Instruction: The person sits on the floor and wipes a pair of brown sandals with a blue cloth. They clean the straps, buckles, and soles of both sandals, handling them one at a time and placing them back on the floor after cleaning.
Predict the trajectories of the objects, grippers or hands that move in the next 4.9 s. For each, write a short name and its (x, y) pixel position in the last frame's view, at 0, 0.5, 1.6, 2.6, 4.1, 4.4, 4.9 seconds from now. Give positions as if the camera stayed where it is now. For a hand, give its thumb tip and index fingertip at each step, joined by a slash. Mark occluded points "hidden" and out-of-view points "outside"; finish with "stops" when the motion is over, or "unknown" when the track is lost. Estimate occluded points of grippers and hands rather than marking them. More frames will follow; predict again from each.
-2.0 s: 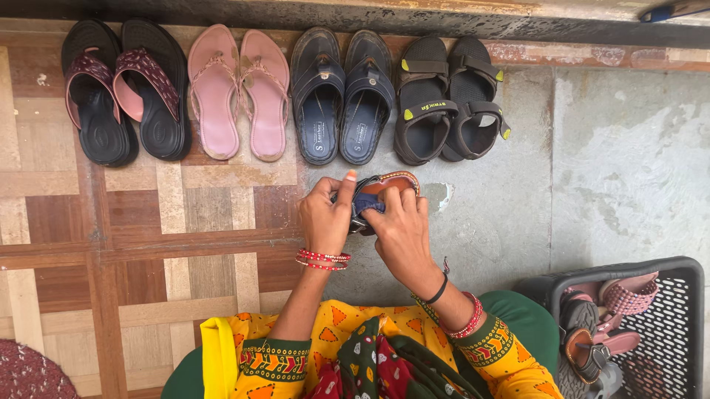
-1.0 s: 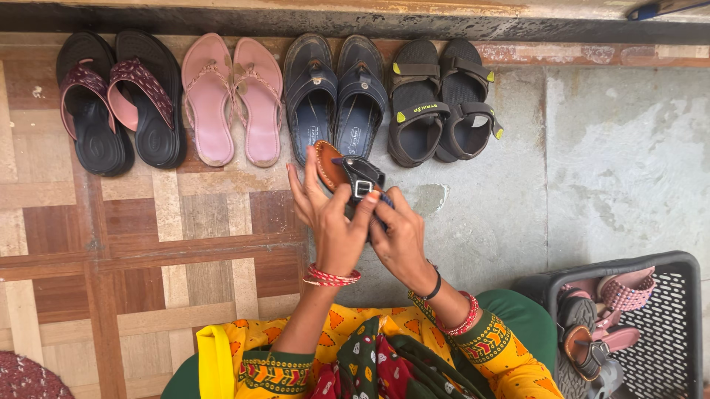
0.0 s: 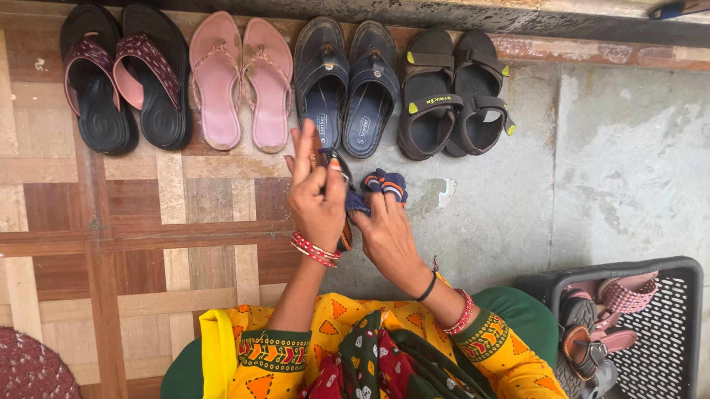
brown sandal with black buckled strap: (341, 194) (347, 196) (345, 184) (359, 198) (369, 193) (366, 192) (373, 196)
blue cloth: (375, 191) (376, 190) (371, 198) (388, 196) (364, 227) (386, 204) (355, 219)
left hand: (333, 165)/(334, 189) (345, 169)/(345, 185) (332, 168)/(340, 166) (350, 170)/(361, 168) (344, 174)/(355, 140) (343, 179)/(351, 143) (348, 179)/(357, 147)
right hand: (365, 225)/(354, 212) (368, 220)/(358, 209) (372, 231)/(361, 203) (376, 215)/(370, 202) (360, 255)/(360, 244) (372, 230)/(369, 215) (361, 250)/(353, 231)

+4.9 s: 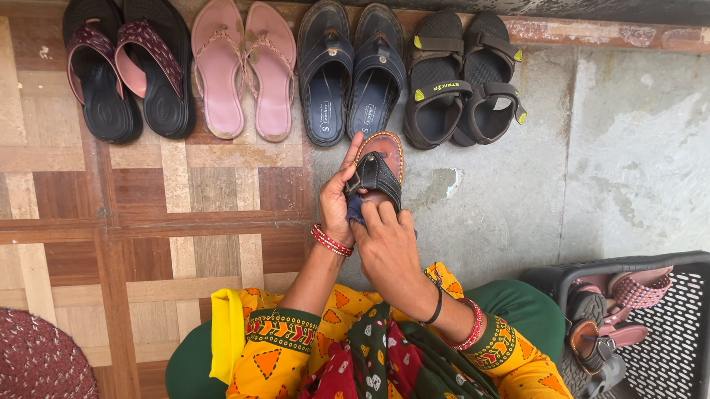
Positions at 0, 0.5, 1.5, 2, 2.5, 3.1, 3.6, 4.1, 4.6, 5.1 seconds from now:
brown sandal with black buckled strap: (376, 185) (381, 180) (334, 168) (347, 161) (354, 156) (377, 171) (385, 184) stops
blue cloth: (357, 208) (367, 201) (374, 204) (372, 203) (384, 212) (418, 177) (431, 168) (423, 176) (422, 172) (433, 178)
left hand: (351, 167)/(361, 135) (362, 166)/(367, 134) (308, 141)/(303, 119) (309, 135)/(317, 110) (313, 140)/(370, 147) (348, 146)/(392, 172) (359, 157)/(396, 188) (358, 156)/(396, 188) (362, 160)/(393, 197) (355, 160)/(395, 189)
right hand: (363, 239)/(356, 221) (365, 216)/(365, 208) (386, 226)/(371, 213) (360, 231)/(363, 217) (402, 221)/(394, 210) (427, 185)/(414, 177) (437, 179)/(415, 169) (406, 194)/(394, 188) (415, 184)/(399, 176) (437, 183)/(429, 182)

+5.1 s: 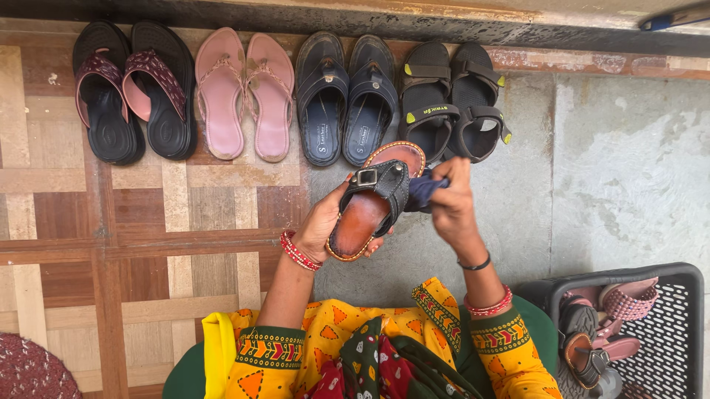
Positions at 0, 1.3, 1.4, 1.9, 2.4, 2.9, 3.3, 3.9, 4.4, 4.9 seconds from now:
brown sandal with black buckled strap: (374, 199) (368, 171) (378, 175) (382, 178) (371, 176) (346, 164) (350, 184) (374, 230) (382, 257) (378, 251)
blue cloth: (424, 191) (376, 224) (376, 219) (398, 193) (398, 186) (364, 208) (393, 228) (423, 192) (418, 191) (421, 200)
left hand: (349, 174)/(387, 202) (334, 167)/(370, 172) (351, 175)/(372, 165) (362, 180)/(368, 154) (364, 189)/(353, 153) (328, 172)/(341, 178) (318, 168)/(347, 193) (364, 203)/(381, 233) (383, 222)/(392, 252) (371, 218)/(375, 261)
right hand: (428, 195)/(420, 194) (382, 234)/(376, 215) (383, 224)/(378, 208) (385, 205)/(382, 193) (377, 215)/(380, 206) (356, 240)/(347, 221) (420, 225)/(415, 205) (424, 206)/(416, 209) (433, 209)/(416, 209) (457, 238)/(438, 230)

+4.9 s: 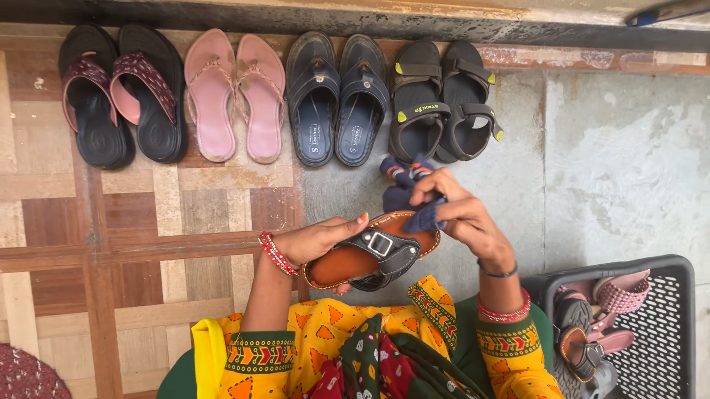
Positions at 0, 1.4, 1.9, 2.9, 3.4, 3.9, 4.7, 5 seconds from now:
brown sandal with black buckled strap: (372, 250) (363, 223) (357, 170) (377, 168) (366, 163) (360, 164) stops
blue cloth: (413, 197) (410, 188) (398, 196) (414, 171) (398, 199) (375, 193) (364, 199) (368, 193)
left hand: (363, 217)/(369, 260) (348, 193)/(366, 230) (340, 164)/(360, 166) (377, 189)/(362, 145) (353, 174)/(350, 148) (332, 173)/(354, 170) (329, 178)/(318, 136) (328, 179)/(314, 144)
right hand: (450, 235)/(430, 227) (429, 194)/(415, 200) (413, 192)/(400, 175) (408, 196)/(398, 178) (415, 192)/(403, 174) (378, 216)/(368, 201) (371, 214)/(361, 196) (370, 217)/(358, 193)

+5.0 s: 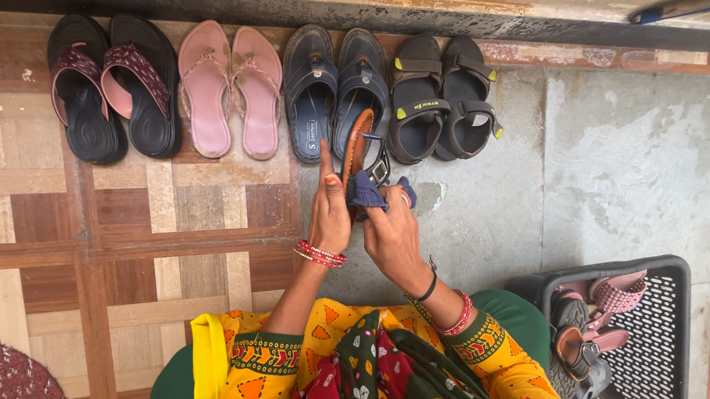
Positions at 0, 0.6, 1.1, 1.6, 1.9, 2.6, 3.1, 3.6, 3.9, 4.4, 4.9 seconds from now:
brown sandal with black buckled strap: (362, 163) (368, 167) (360, 171) (366, 176) (368, 177) (362, 177) (332, 163) (335, 161) (332, 159) (337, 160) (352, 167)
blue cloth: (372, 193) (371, 201) (357, 204) (377, 197) (380, 198) (379, 196) (356, 211) (359, 211) (365, 205) (366, 216) (375, 201)
left hand: (331, 178)/(317, 142) (349, 187)/(315, 138) (313, 173)/(317, 146) (311, 168)/(338, 151) (311, 168)/(347, 147) (314, 166)/(352, 150) (289, 163)/(331, 163) (297, 165)/(312, 158) (297, 168)/(303, 153) (310, 173)/(307, 155) (317, 175)/(337, 166)
right hand: (373, 217)/(361, 193) (379, 220)/(370, 201) (366, 225)/(356, 205) (376, 214)/(372, 203) (379, 213)/(372, 197) (384, 213)/(371, 197) (359, 233)/(347, 218) (363, 238)/(359, 212) (366, 236)/(359, 206) (368, 242)/(360, 202) (374, 228)/(369, 186)

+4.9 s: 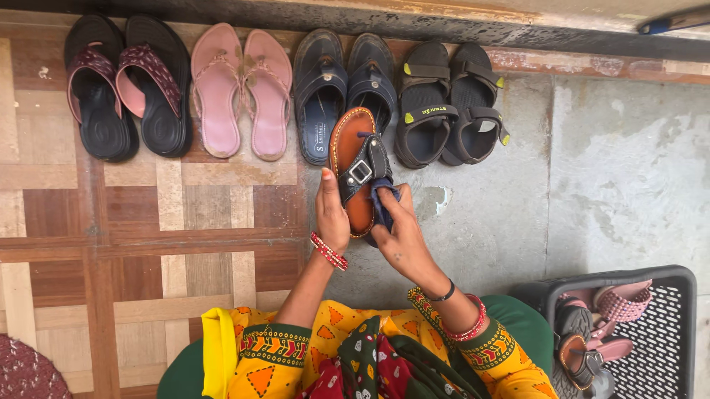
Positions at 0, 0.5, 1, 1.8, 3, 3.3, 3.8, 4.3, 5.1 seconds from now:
brown sandal with black buckled strap: (359, 171) (341, 165) (345, 165) (338, 159) (369, 166) (379, 172) (363, 163) (345, 160) (331, 159)
blue cloth: (382, 204) (374, 217) (377, 221) (387, 167) (372, 217) (378, 224) (372, 206) (361, 223) (358, 217)
left hand: (325, 178)/(344, 169) (322, 185)/(308, 163) (318, 180)/(312, 161) (295, 164)/(320, 150) (334, 168)/(358, 191) (348, 171)/(366, 192) (327, 164)/(362, 188) (308, 163)/(344, 153) (294, 162)/(338, 149)
right hand: (381, 230)/(376, 189) (376, 246)/(366, 203) (379, 240)/(370, 207) (362, 216)/(364, 188) (382, 212)/(381, 182) (387, 204)/(390, 185) (379, 208)/(381, 182) (356, 241)/(353, 213) (360, 228)/(353, 205)

